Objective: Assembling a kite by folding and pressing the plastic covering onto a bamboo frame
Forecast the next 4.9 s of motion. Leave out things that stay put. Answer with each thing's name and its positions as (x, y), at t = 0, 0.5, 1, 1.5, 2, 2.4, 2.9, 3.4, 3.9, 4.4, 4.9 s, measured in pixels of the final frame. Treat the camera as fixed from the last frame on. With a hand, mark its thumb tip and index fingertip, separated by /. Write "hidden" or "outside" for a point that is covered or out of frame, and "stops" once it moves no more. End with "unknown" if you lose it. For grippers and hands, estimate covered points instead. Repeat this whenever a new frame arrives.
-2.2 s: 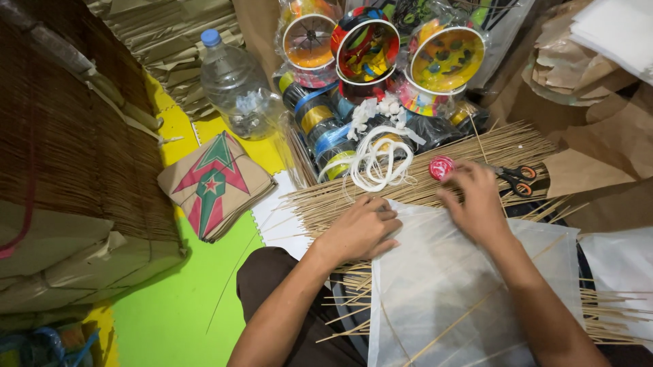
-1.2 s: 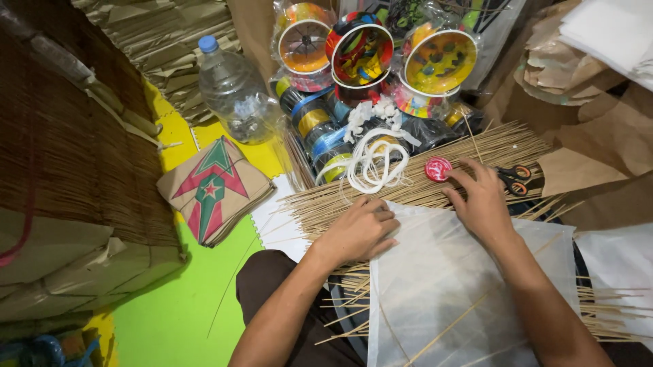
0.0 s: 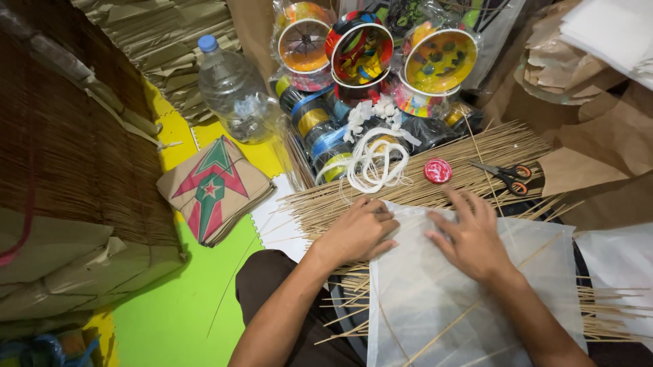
left hand: (394, 243)/(391, 228) (394, 242)/(392, 228) (395, 240)/(396, 224) (394, 240)/(393, 224) (393, 241)/(390, 226) (393, 240)/(392, 225) (393, 242)/(392, 226) (391, 241)/(391, 225) (393, 241)/(392, 225) (394, 233)/(395, 220) (395, 231)/(399, 217)
right hand: (427, 234)/(428, 218) (444, 199)/(446, 186) (439, 188)/(441, 186) (439, 224)/(439, 210) (448, 219)/(451, 207) (436, 185)/(437, 174) (438, 186)/(439, 182) (437, 227)/(437, 213) (450, 212)/(457, 194) (440, 188)/(437, 182) (439, 186)/(445, 177)

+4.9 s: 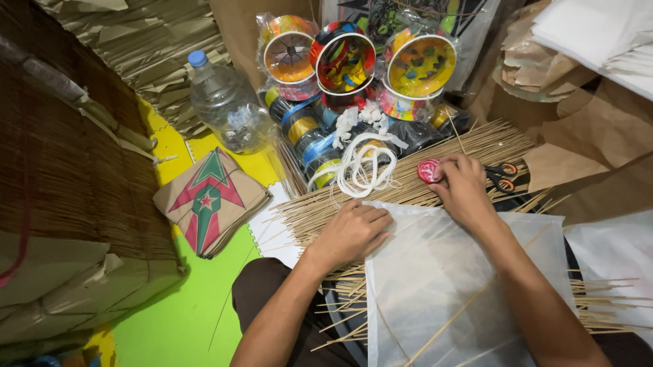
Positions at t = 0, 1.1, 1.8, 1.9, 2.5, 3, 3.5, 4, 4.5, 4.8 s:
left hand: (388, 234)/(391, 220) (385, 241)/(382, 232) stops
right hand: (431, 187)/(436, 178) (450, 222)/(454, 212) (434, 185)/(435, 181) (435, 187)/(437, 181) (452, 237)/(452, 222) (446, 236)/(448, 218) (445, 192)/(444, 178) (441, 187)/(444, 178) (460, 231)/(463, 218) (456, 236)/(460, 219)

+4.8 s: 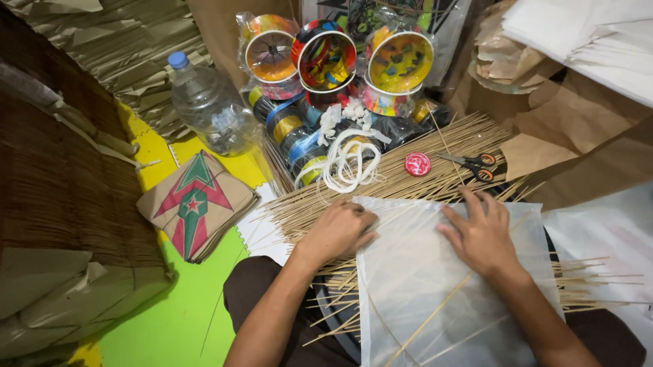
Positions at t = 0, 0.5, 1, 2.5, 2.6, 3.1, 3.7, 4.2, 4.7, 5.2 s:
right hand: (439, 228)/(443, 212) (429, 185)/(428, 172) (425, 182)/(426, 177) (435, 187)/(438, 177) (423, 186)/(425, 176) (422, 186)/(423, 180) (459, 227)/(462, 210) (476, 212)/(485, 203) (420, 187)/(420, 180) (421, 184)/(422, 180)

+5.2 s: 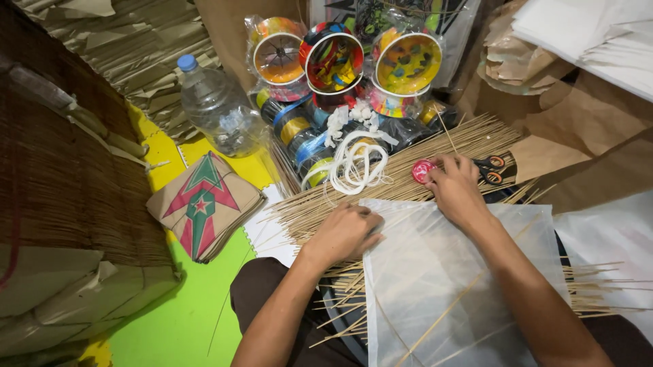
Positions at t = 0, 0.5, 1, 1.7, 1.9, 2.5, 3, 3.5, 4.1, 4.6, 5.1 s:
right hand: (427, 186)/(428, 182) (437, 187)/(442, 173) (441, 185)/(441, 181) (473, 193)/(474, 182) (491, 219)/(492, 206) (481, 230)/(483, 211) (483, 224)/(498, 202) (451, 238)/(452, 214) (442, 233)/(446, 207) (455, 208)/(458, 195) (440, 190)/(441, 186)

